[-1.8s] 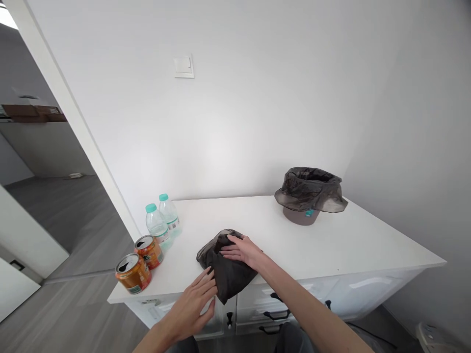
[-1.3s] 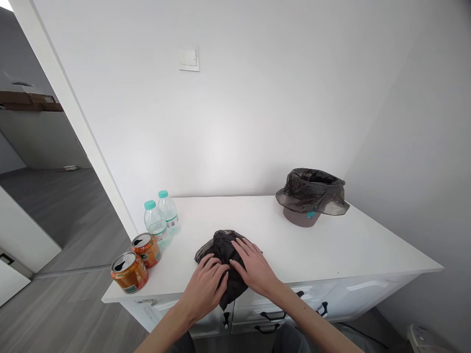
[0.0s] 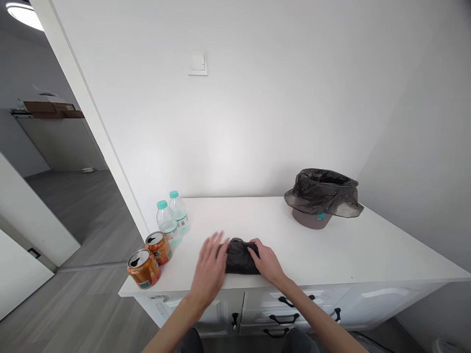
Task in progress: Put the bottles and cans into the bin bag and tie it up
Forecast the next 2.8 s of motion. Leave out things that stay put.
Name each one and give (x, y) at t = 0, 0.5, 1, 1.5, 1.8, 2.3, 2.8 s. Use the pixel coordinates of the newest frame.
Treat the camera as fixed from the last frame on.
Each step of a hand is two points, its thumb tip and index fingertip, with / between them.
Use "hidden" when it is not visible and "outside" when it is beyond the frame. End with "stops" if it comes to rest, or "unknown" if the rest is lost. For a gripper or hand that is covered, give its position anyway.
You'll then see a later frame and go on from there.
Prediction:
folded spare black bag: (237, 257) (234, 252) (233, 253) (284, 249) (342, 249) (346, 251) (346, 251)
left hand: (223, 255)/(226, 236) (236, 262)/(240, 247) (223, 260)/(226, 242) (216, 254)/(213, 238) (218, 255)/(215, 240) stops
right hand: (250, 249)/(248, 246) (238, 251)/(230, 240) (236, 257)/(234, 243) (271, 260)/(268, 247) (336, 261)/(327, 247) (300, 257)/(293, 243) (287, 257)/(283, 242)

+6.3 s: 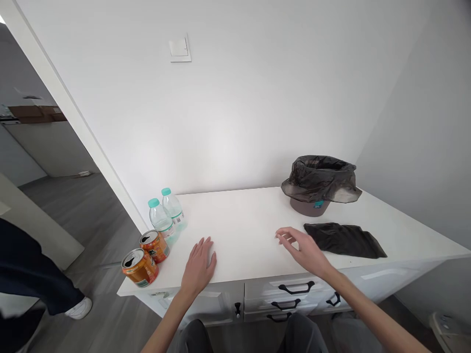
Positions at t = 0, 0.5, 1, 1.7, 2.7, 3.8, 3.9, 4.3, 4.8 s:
small mauve waste bin: (313, 194) (313, 194) (311, 192) (242, 222) stops
translucent black bin liner: (321, 179) (321, 179) (317, 177) (242, 211) (243, 211) (243, 211) (243, 211) (243, 211) (242, 207)
clear bottle with teal cap: (172, 209) (172, 209) (172, 209) (172, 209) (172, 211) (238, 189) (238, 191) (250, 200) hidden
left hand: (215, 255)/(214, 243) (214, 254)/(214, 243) (214, 253)/(214, 242) (225, 240)/(207, 214) (172, 192)/(167, 186) (241, 189)/(238, 183) (240, 192)/(237, 185) (239, 181)/(235, 173) (213, 170)/(225, 187)
right hand: (282, 237)/(279, 237) (303, 212)/(300, 202) (311, 177)/(313, 171) (265, 210)/(262, 197) (288, 242)/(283, 241) (287, 241)/(283, 241) (288, 240)/(283, 240) (291, 231)/(284, 226) (273, 184)/(263, 176)

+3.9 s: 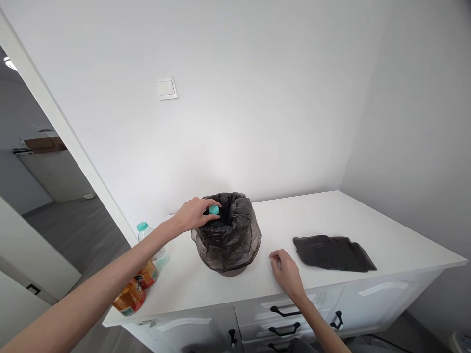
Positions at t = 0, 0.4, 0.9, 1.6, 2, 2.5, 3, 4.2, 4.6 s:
clear bottle with teal cap: (218, 214) (228, 222) hidden hidden hidden hidden hidden hidden hidden
clear bottle with teal cap: (150, 243) (150, 243) (150, 243) (150, 243) (150, 243) (152, 230) (212, 215) (220, 218) (220, 218)
orange soda can: (130, 299) (130, 299) (130, 299) (130, 299) (130, 299) (130, 299) (130, 299) (125, 300) (175, 207)
left hand: (219, 215)/(219, 207) (215, 206)/(216, 197) (195, 196)/(211, 209) (214, 195)/(212, 193) (180, 200)/(180, 198) (147, 221)/(147, 213) (220, 202)/(224, 193) (126, 298)/(120, 286) (183, 216)/(171, 188)
right hand: (275, 260)/(271, 260) (276, 250)/(270, 245) (246, 207)/(242, 198) (256, 223)/(255, 220) (266, 247)/(263, 245) (268, 255)/(264, 253) stops

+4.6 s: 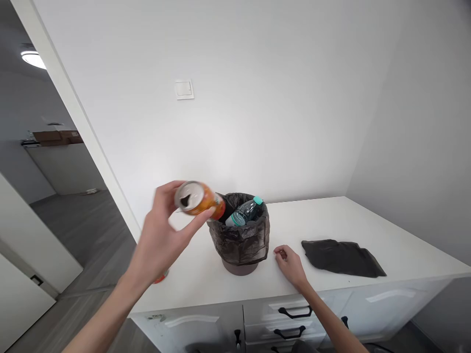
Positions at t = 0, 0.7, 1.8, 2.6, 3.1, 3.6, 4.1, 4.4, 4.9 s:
orange soda can: (200, 200) (240, 224) stops
orange soda can: (160, 276) (160, 276) (232, 211) stops
left hand: (220, 206)/(204, 181) (185, 218)/(180, 208) (229, 205)/(225, 186) (191, 270)/(184, 257) (189, 270)/(185, 257) (187, 270)/(185, 257) (187, 270)/(185, 256) (186, 269)/(185, 256) (187, 261)/(186, 250)
right hand: (279, 254)/(276, 253) (279, 254)/(275, 253) (279, 254)/(276, 254) (278, 255)/(275, 255) (279, 255)/(275, 254) (279, 255)/(275, 255) (279, 255)/(276, 254) (277, 255)/(275, 255) (270, 242)/(266, 247)

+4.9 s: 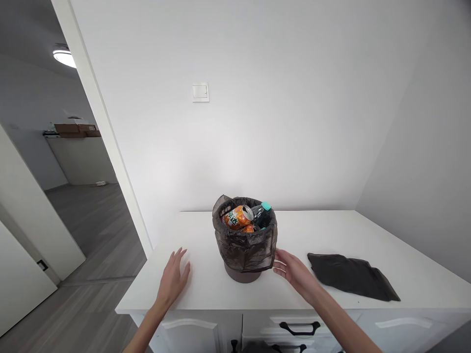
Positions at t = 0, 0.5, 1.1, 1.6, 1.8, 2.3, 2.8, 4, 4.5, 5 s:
translucent black bin liner: (246, 240) (245, 233) (249, 204) (248, 220) (248, 220) (245, 210) (251, 199) (238, 195) (198, 331) (185, 352)
left hand: (191, 261)/(190, 249) (219, 206)/(218, 210) (187, 186)/(181, 183) (166, 213)/(172, 209) (187, 234)/(195, 229) (227, 197)/(229, 197) (227, 172)/(227, 170) (130, 95)/(153, 116) (207, 221)/(200, 188) unknown
right hand: (277, 251)/(272, 255) (277, 213)/(280, 216) (309, 199)/(325, 200) (340, 276)/(324, 254) (310, 302)/(299, 278) (266, 197)/(260, 198) (286, 169)/(275, 172) (330, 34)/(332, 81) (207, 199)/(243, 218) (196, 284)/(212, 298)

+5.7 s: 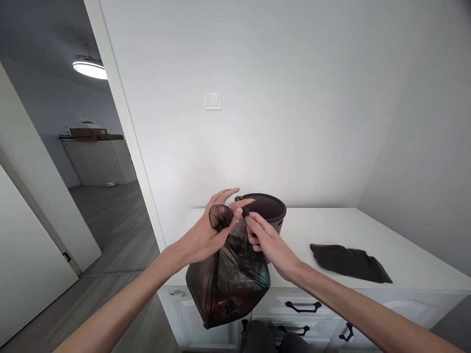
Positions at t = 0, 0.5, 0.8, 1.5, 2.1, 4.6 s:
translucent black bin liner: (229, 277) (237, 290) (255, 282) (261, 300) (255, 296) (340, 235)
left hand: (241, 216)/(253, 204) (254, 244)/(250, 206) (256, 254)/(249, 233) (247, 255)/(253, 267) (249, 248)/(261, 266) (212, 246)/(212, 249)
right hand: (243, 222)/(241, 225) (246, 224)/(237, 235) (253, 219)/(248, 243) (276, 271)/(261, 265) (275, 263)/(259, 257) (346, 211)/(346, 212)

